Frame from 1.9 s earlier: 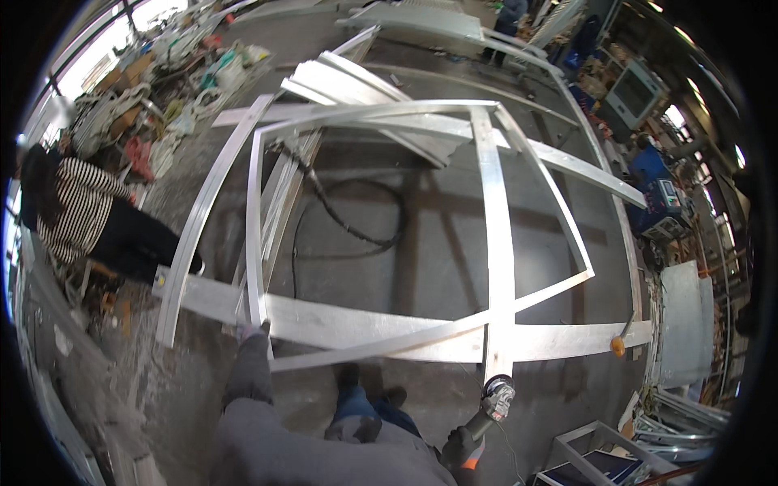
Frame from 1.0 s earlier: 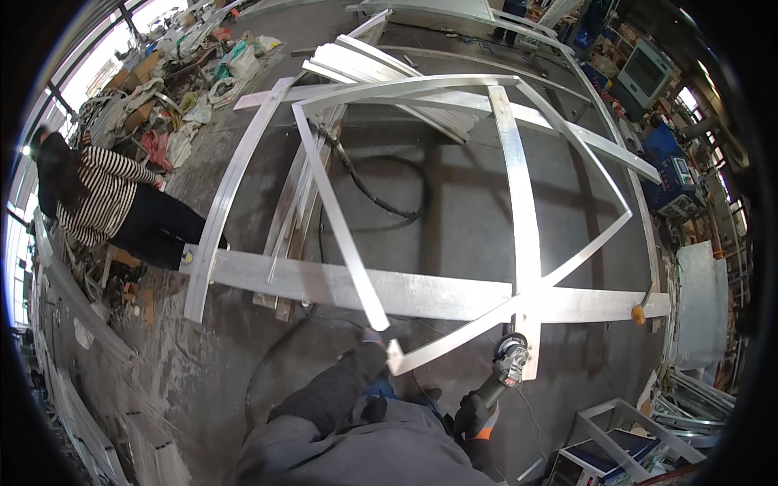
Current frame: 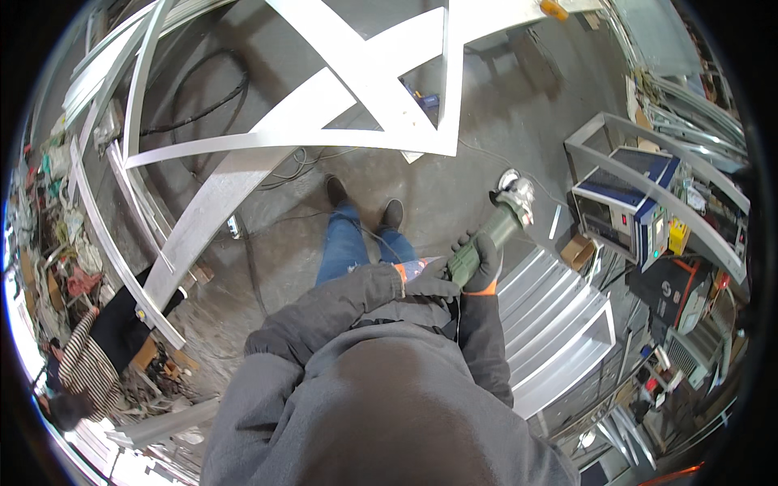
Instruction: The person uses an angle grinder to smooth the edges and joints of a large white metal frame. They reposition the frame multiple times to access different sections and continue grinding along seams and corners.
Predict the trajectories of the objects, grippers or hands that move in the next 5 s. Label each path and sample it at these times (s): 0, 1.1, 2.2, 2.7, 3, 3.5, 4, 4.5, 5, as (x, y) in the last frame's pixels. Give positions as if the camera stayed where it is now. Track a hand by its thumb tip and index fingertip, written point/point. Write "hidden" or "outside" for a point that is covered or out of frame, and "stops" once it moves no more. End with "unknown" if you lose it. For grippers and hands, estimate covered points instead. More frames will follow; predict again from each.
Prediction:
green angle grinder: (494, 227) (448, 183) (455, 192) (451, 187) (451, 185) (454, 185) (453, 188) (449, 180) (448, 183)
rectangular white metal frame: (298, 43) (324, 58) (343, 59) stops
left hand: (454, 286)/(464, 271) (333, 133)/(327, 133) (425, 223)/(427, 194) (425, 223)/(426, 192) (428, 222)/(425, 194) (430, 218)/(427, 189) (435, 220)/(425, 192) (440, 211)/(427, 194) (430, 217)/(424, 198)
right hand: (482, 239)/(478, 231) (418, 199)/(436, 201) (444, 211)/(438, 206) (442, 202)/(433, 203) (444, 207)/(437, 204) (451, 207)/(438, 202) (454, 211)/(439, 204) (449, 204)/(436, 201) (442, 205)/(435, 201)

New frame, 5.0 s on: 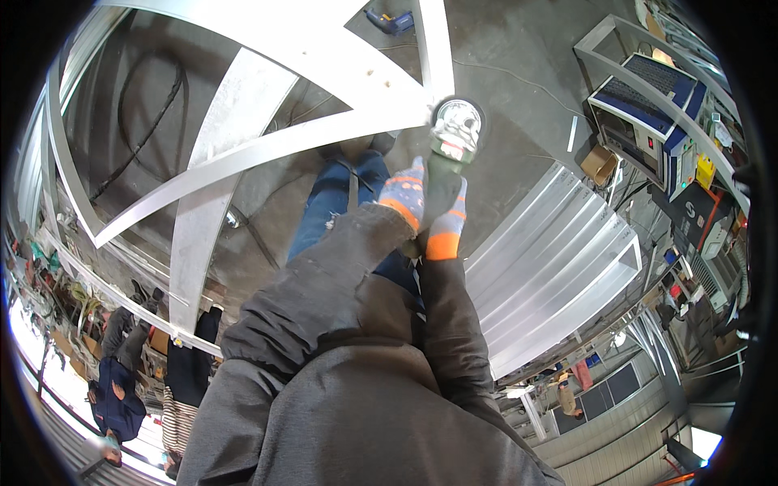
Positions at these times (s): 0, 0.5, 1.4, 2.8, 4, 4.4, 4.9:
green angle grinder: (451, 149) (419, 163) (413, 164) (400, 165) (184, 251) (188, 237) (176, 221)
rectangular white metal frame: (241, 58) (241, 58) (241, 58) (241, 58) (139, 127) (161, 146) (168, 133)
left hand: (435, 197)/(423, 171) (427, 197)/(406, 185) (414, 195)/(389, 180) (407, 214)/(381, 185) (194, 211)/(197, 208) (243, 229)/(246, 226) (232, 208)/(244, 203)
right hand: (447, 183)/(438, 176) (400, 203)/(410, 183) (401, 203)/(412, 181) (387, 205)/(392, 183) (199, 280)/(201, 261) (206, 264)/(207, 248) (200, 239)/(199, 222)

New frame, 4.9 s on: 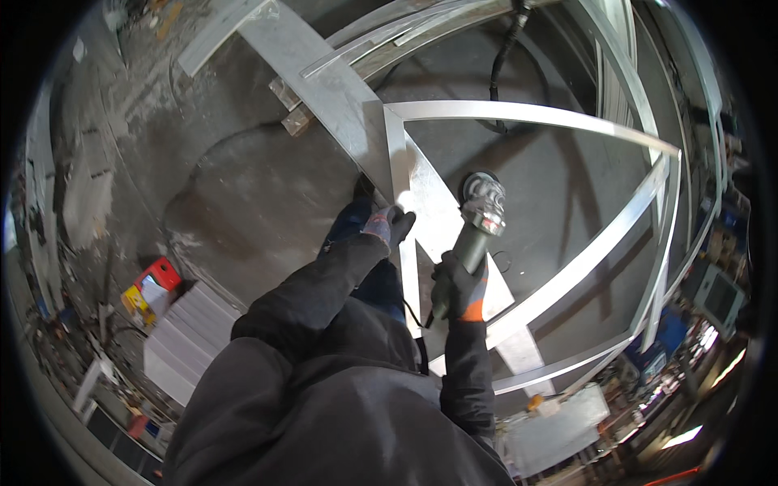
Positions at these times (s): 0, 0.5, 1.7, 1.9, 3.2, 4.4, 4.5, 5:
green angle grinder: (479, 224) (485, 200) (486, 204) (471, 195) (476, 192) (438, 206) (429, 211) (437, 209)
rectangular white metal frame: (535, 237) (590, 271) stops
left hand: (414, 219)/(406, 224) (481, 236)/(476, 220) (473, 246)/(474, 224) (465, 233)/(469, 221) (468, 232)/(469, 212) (447, 243)/(428, 230) (442, 241)/(423, 228) (442, 248)/(425, 233)
right hand: (448, 257)/(458, 251) (455, 239)/(469, 231) (445, 249)/(471, 238) (440, 244)/(465, 235) (441, 240)/(466, 223) (416, 260)/(430, 237) (408, 263)/(423, 237) (410, 267)/(426, 234)

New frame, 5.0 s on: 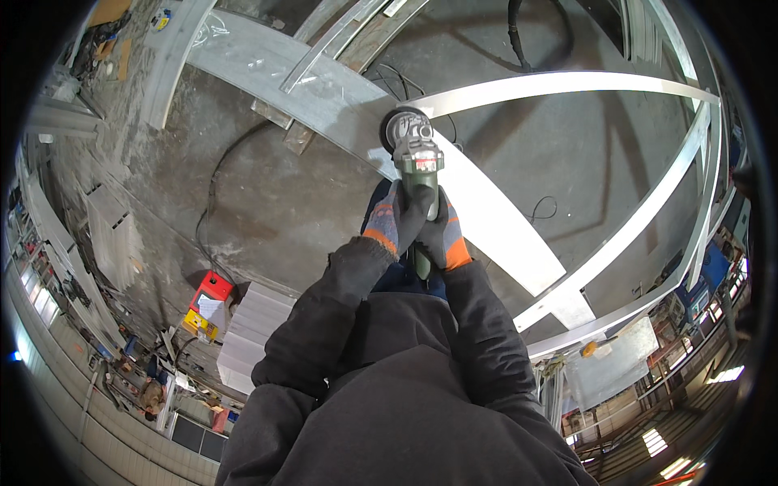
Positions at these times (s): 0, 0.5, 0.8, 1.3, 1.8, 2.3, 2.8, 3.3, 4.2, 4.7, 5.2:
green angle grinder: (418, 165) (418, 163) (403, 151) hidden outside outside (156, 423) (75, 419) (96, 432) hidden (109, 353)
left hand: (429, 198)/(417, 187) (428, 198)/(416, 185) (415, 185)/(406, 169) (398, 236)/(402, 210) (378, 304)/(394, 290) (370, 336)/(362, 334) (295, 278)/(305, 272) (265, 203)/(264, 201) (217, 172)/(227, 163) (234, 160)/(241, 153) (276, 159)/(281, 161)
right hand: (401, 220)/(414, 188) (403, 219)/(415, 190) (393, 206)/(404, 184) (422, 193)/(424, 186) (441, 282)/(442, 269) (396, 319)/(398, 291) (309, 258)/(297, 245) (335, 266)/(335, 258) (248, 241)/(254, 214) (350, 281)/(358, 278) (244, 360)/(251, 361)

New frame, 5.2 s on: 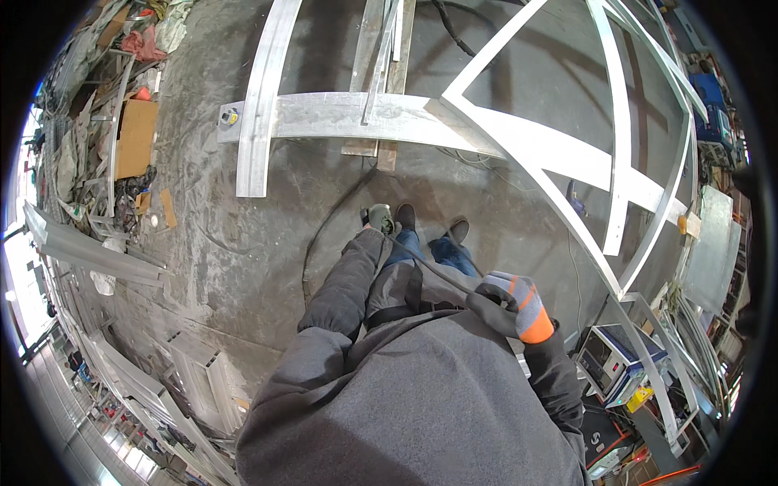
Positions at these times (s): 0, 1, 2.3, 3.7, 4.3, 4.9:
green angle grinder: (379, 220) (496, 143) (652, 173) stops
rectangular white metal frame: (596, 122) (596, 122) (596, 122) (601, 104) (588, 97) (543, 41)
left hand: (377, 206)/(380, 208) (352, 261)/(357, 261) unknown
right hand: (476, 299)/(481, 298) (447, 193)/(445, 196) (498, 285)/(500, 286) (569, 257)/(590, 246) (567, 246)/(572, 234) (467, 108)/(485, 99)

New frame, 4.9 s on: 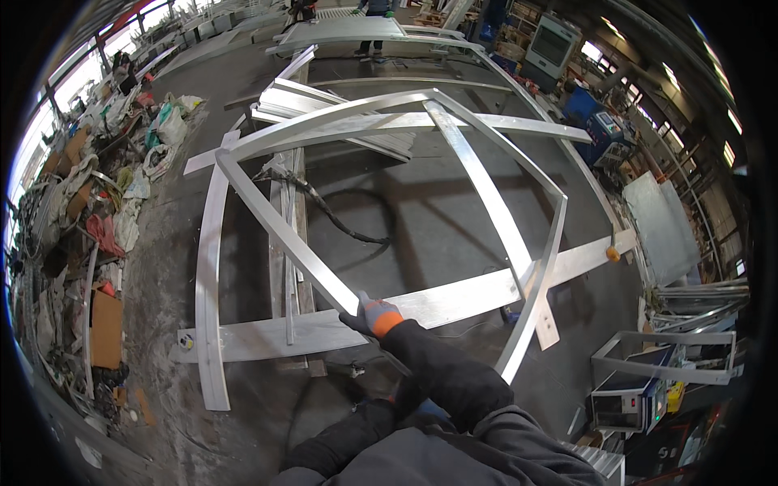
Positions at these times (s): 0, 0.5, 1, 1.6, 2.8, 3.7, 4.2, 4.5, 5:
rectangular white metal frame: (407, 213) (395, 215) (388, 211) (332, 183) (339, 208) (306, 227) (318, 219) (341, 220) (391, 210)
left hand: (421, 375)/(433, 371) (331, 329)/(338, 332) (331, 329)/(324, 330) (232, 276)/(212, 275) (197, 333)/(182, 331) (271, 343)/(273, 350) (258, 345)/(263, 355) (269, 349)/(277, 350) (416, 333)/(404, 314)
right hand: (348, 321)/(364, 303) (508, 303)/(522, 305) (485, 291)/(468, 297) (364, 290)/(382, 269) (397, 292)/(389, 298) (396, 327)/(403, 320) (388, 315)/(386, 322) (417, 314)/(416, 326) (534, 343)/(543, 352)

